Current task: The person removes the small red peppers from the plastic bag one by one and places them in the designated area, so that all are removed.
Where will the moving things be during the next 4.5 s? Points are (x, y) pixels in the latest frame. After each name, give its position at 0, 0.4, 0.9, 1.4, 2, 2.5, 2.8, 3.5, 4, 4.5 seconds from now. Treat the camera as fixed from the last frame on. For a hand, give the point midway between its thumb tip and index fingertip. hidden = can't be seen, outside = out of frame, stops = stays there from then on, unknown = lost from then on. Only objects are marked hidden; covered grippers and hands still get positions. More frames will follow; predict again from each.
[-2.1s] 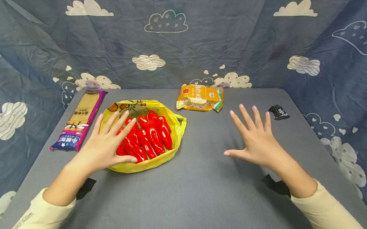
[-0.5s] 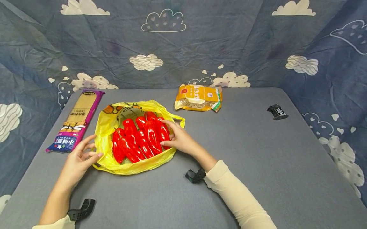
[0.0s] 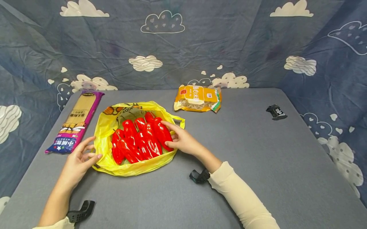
red pepper: (163, 134) (180, 128) (209, 137) stops
red pepper: (152, 140) (152, 140) (152, 140) (152, 140) (152, 140) (152, 140) (155, 140) (155, 139) (191, 119) (225, 135)
right hand: (169, 132) (188, 127) (215, 134) (217, 136) (206, 126) (167, 128) (160, 134) (160, 132) (200, 114) (230, 127)

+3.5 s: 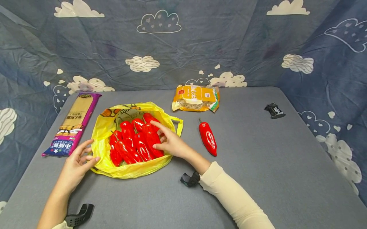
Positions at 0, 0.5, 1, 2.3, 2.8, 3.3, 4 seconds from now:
red pepper: (153, 140) (189, 120) (223, 135) (219, 135) stops
right hand: (158, 133) (197, 114) (228, 126) (225, 132) (206, 122) (159, 135) (148, 141)

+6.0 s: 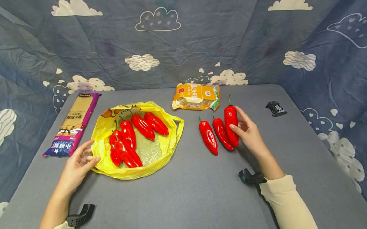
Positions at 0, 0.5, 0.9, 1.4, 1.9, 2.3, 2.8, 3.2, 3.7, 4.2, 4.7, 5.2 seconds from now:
red pepper: (231, 125) (231, 132) (229, 135) stops
red pepper: (128, 154) (128, 154) (128, 154) (128, 154) (128, 154) (128, 154) (128, 154) (127, 153) (127, 153) (132, 151) (170, 126) (227, 127)
right hand: (237, 116) (234, 124) (231, 127) (233, 127) (220, 116) (169, 125) (140, 141) (133, 146) (130, 149) (134, 144) (177, 118) (233, 119)

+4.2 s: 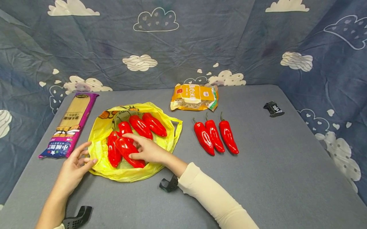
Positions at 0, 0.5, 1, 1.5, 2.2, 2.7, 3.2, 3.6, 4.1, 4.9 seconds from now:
red pepper: (130, 152) (169, 127) (225, 128) (236, 134) stops
right hand: (132, 145) (175, 118) (231, 119) (242, 125) (240, 127) (211, 118) (167, 124) (163, 125) (162, 129) (171, 132)

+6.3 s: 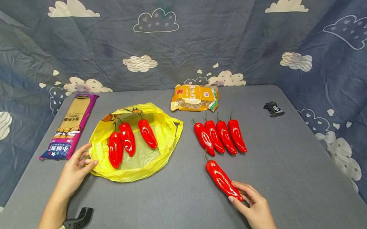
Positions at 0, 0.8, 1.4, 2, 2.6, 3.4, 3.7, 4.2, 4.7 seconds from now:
red pepper: (147, 134) (147, 134) (147, 134) (147, 134) (146, 135) (145, 137) (146, 140) (198, 141) (227, 165)
right hand: (234, 188) (233, 188) (224, 163) (160, 134) (152, 131) (149, 137) (150, 140) (204, 145) (232, 165)

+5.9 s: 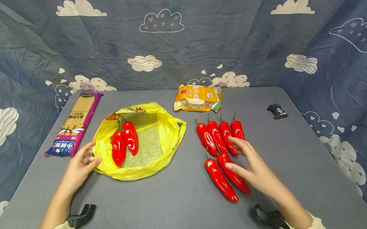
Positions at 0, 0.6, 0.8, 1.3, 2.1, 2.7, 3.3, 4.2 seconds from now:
red pepper: (131, 137) (131, 137) (131, 137) (131, 138) (134, 141) (154, 145) (233, 148) (244, 172)
right hand: (230, 152) (158, 135) (146, 136) (135, 136) (136, 140) (157, 145) (240, 150) (251, 171)

